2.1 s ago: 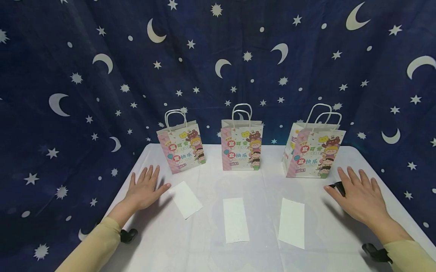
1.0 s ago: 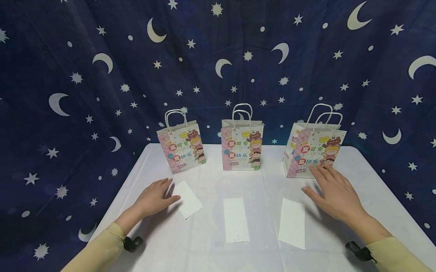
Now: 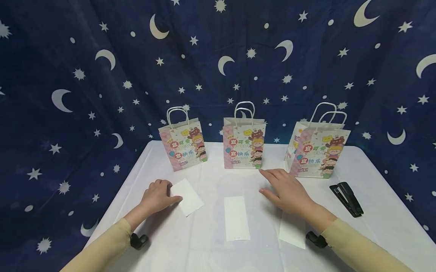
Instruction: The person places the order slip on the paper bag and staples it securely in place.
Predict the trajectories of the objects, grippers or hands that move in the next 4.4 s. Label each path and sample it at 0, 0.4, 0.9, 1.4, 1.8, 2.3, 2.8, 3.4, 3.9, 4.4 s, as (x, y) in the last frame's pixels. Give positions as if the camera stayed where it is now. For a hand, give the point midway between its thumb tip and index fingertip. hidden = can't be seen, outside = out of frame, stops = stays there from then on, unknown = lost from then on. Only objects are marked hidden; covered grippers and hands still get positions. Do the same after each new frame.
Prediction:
cartoon-printed paper bag: (184, 145) (184, 145) (184, 145) (184, 145) (184, 145) (184, 145) (184, 145) (185, 148) (184, 154) (185, 163)
white paper order slip: (187, 197) (187, 197) (187, 198) (188, 198) (188, 197) (186, 197) (185, 197) (184, 191) (183, 170) (184, 166)
left hand: (176, 194) (176, 194) (176, 199) (178, 195) (179, 189) (177, 194) (176, 191) (173, 184) (172, 166) (174, 158)
right hand: (262, 181) (244, 181) (226, 180) (212, 172) (203, 151) (196, 124) (196, 119) (194, 125) (189, 136) (190, 141)

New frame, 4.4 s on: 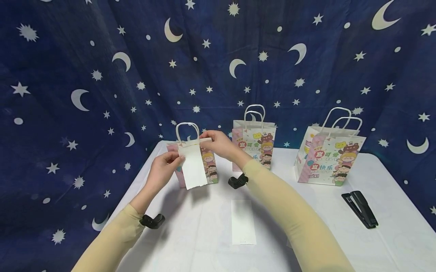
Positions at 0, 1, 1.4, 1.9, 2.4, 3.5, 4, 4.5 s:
left hand: (183, 158) (184, 157) (183, 155) (181, 146) (187, 150) stops
right hand: (200, 142) (200, 148) (200, 147) (200, 147) (200, 147) (227, 149) (281, 162) (335, 175)

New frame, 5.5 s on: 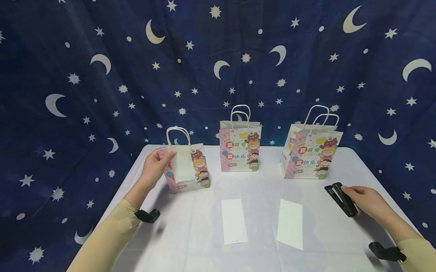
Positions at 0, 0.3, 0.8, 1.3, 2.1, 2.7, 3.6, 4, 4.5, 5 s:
black stapler: (341, 199) (341, 199) (340, 200) (334, 198) (283, 168) (231, 140) (200, 131) (191, 132) (188, 138) (186, 141)
right hand: (351, 189) (350, 190) (342, 190) (334, 189) (283, 159) (226, 133) (190, 128) (183, 133) (179, 143) (179, 146)

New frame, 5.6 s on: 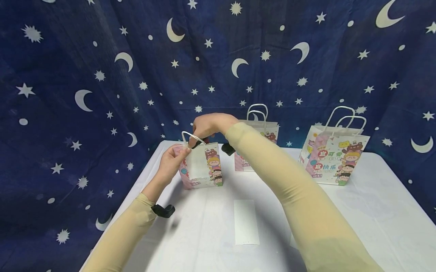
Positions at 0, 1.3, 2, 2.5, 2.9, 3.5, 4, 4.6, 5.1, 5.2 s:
right hand: (195, 146) (193, 150) (196, 151) (195, 152) (195, 154) (196, 157) (196, 156) (198, 151) (196, 153) (194, 151)

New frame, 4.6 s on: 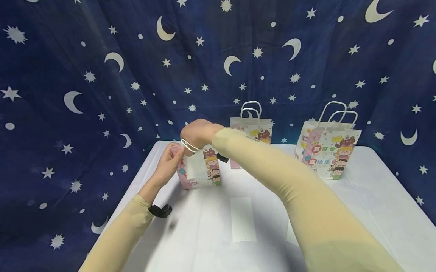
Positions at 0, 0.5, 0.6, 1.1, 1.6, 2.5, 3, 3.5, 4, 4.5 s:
black stapler: hidden (200, 144) (200, 143) (205, 129) (212, 121) (235, 132) (252, 147) (268, 159) (289, 174) (311, 185)
right hand: (192, 150) (190, 152) (188, 150) (195, 135) (203, 124) (225, 133) (244, 153) (258, 162) (281, 177) (302, 185)

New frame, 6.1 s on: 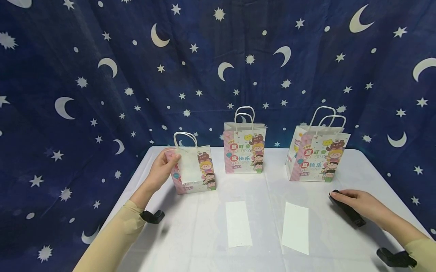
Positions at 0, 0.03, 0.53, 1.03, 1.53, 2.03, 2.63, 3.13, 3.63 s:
cartoon-printed paper bag: (191, 169) (191, 169) (193, 169) (192, 169) (191, 166) (188, 161) (185, 156) stops
white paper order slip: (189, 165) (189, 165) (190, 164) (190, 164) (188, 162) (185, 156) (182, 151) stops
left hand: (180, 153) (180, 153) (180, 153) (179, 152) (179, 151) (175, 145) (172, 140) (171, 139) (162, 135)
right hand: (341, 194) (342, 194) (342, 196) (351, 196) (356, 191) (349, 185) (315, 183) (299, 178) (291, 175)

